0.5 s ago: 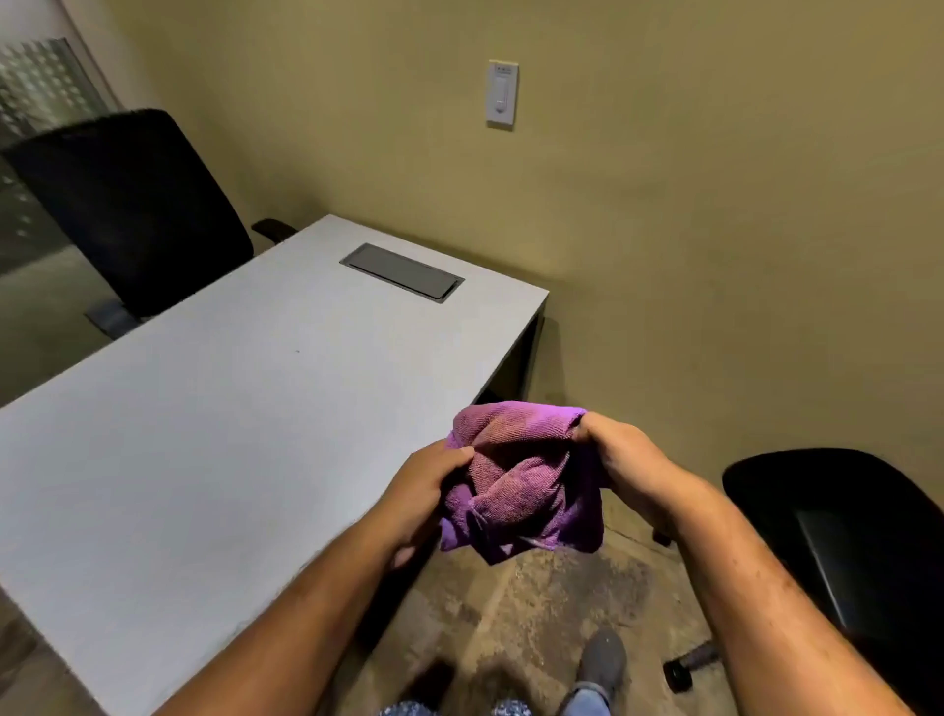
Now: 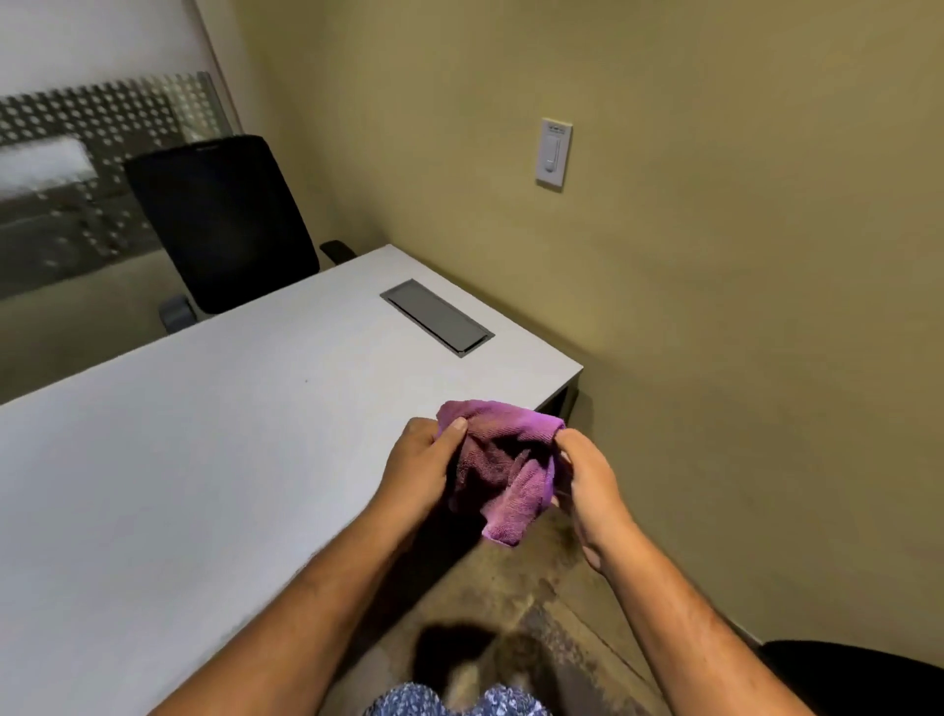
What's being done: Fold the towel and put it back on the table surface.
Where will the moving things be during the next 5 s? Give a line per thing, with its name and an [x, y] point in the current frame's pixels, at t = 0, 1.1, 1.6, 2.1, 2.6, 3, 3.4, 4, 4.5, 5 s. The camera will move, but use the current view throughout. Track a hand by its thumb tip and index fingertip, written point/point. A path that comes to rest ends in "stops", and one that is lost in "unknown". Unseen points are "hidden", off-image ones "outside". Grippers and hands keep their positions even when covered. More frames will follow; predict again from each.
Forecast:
purple towel: [501, 465] [441, 303] [451, 293] [466, 261] [474, 270] [456, 264] [454, 276] [458, 328] [454, 355] [453, 339]
left hand: [463, 420]/[464, 453] [402, 299]/[392, 296] [400, 265]/[408, 250] [430, 255]/[430, 238] [424, 235]/[442, 251] [445, 257]/[437, 271] [416, 263]/[417, 255] [434, 309]/[415, 311] [424, 315]/[417, 326] [425, 308]/[435, 316]
right hand: [548, 436]/[530, 445] [493, 288]/[480, 281] [495, 258]/[471, 267] [483, 253]/[476, 246] [469, 230]/[453, 253] [485, 244]/[453, 241] [484, 258]/[485, 249] [484, 321]/[460, 308] [448, 337]/[440, 316] [457, 332]/[437, 303]

